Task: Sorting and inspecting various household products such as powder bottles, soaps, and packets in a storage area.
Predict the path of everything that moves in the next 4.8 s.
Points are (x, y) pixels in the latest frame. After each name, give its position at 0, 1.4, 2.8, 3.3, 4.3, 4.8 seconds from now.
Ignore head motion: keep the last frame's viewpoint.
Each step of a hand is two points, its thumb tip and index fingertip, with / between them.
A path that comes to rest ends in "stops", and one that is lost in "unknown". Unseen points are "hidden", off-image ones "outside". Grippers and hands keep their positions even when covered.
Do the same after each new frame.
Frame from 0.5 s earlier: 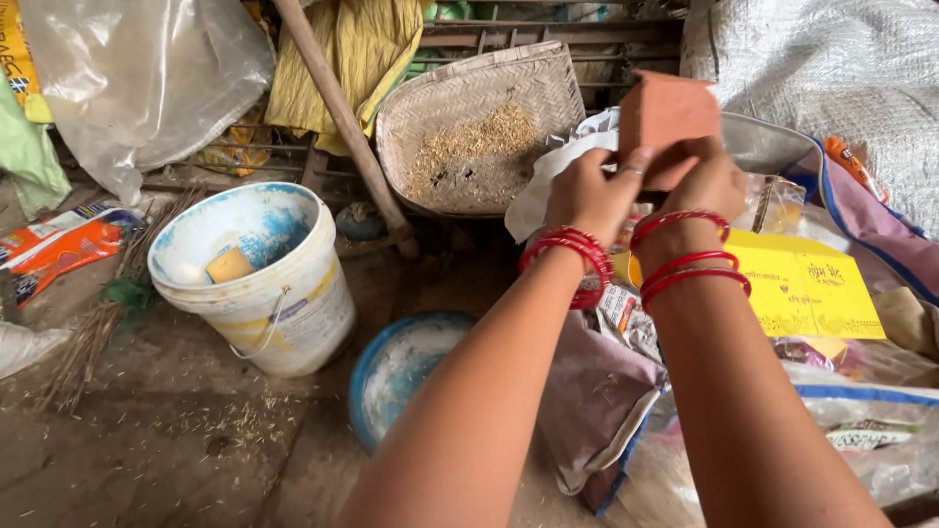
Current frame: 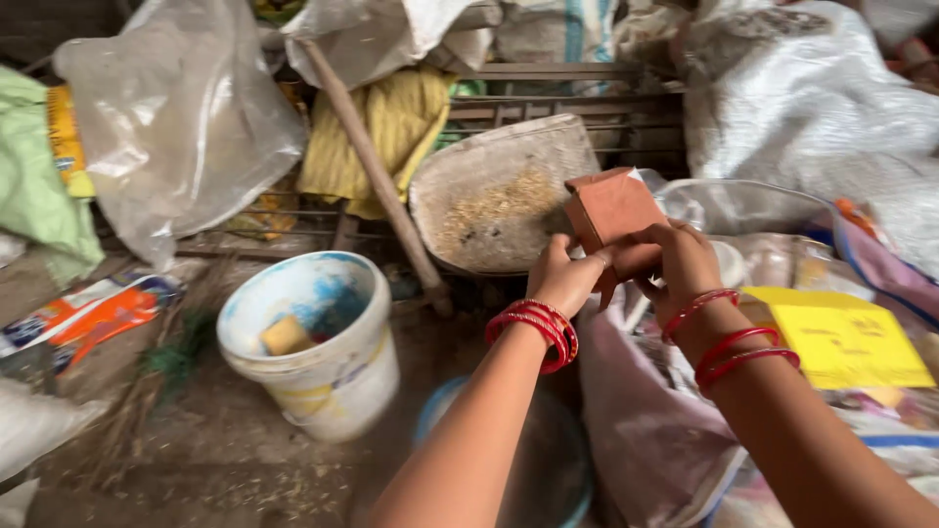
reddish-brown cardboard box: (616, 220) (338, 303) stops
crumpled grey-white paper: (616, 198) (616, 198) (569, 212) (605, 195) (612, 183) (612, 183)
left hand: (609, 243)/(579, 243) (215, 221)/(224, 261) (539, 228)/(495, 224) (593, 231)/(556, 221) (666, 238)/(675, 247) (689, 238)/(704, 253)
right hand: (648, 231)/(647, 222) (331, 225)/(319, 214) (563, 198)/(558, 185) (618, 197)/(610, 187) (658, 207)/(648, 193) (679, 214)/(678, 197)

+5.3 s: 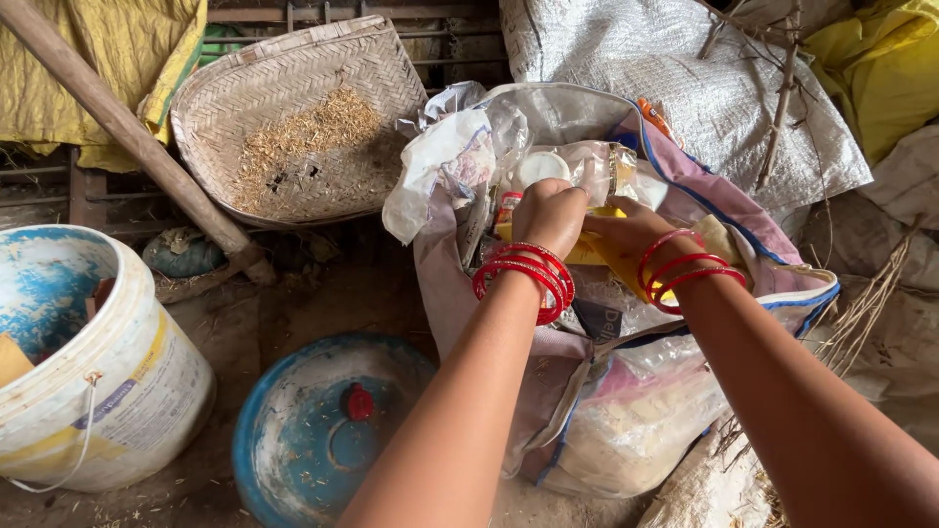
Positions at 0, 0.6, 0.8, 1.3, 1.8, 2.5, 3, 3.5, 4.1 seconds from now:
yellow envelope: (624, 243) (667, 258) (678, 218) (591, 141) (527, 161) (422, 152) (215, 150) (3, 184) outside
left hand: (583, 189)/(577, 214) (569, 182)/(558, 178) (576, 181)/(555, 177) (551, 157)/(498, 160) (541, 155)/(529, 147) (362, 130)/(390, 138) (235, 177)/(280, 176) (65, 160)/(59, 174) outside
right hand: (586, 219)/(609, 204) (646, 176)/(654, 182) (686, 122)/(685, 102) (655, 83)/(655, 39) (551, 114)/(533, 111) (496, 130)/(484, 130) (342, 123)/(330, 125) (212, 145)/(193, 148) (110, 127)/(92, 116)

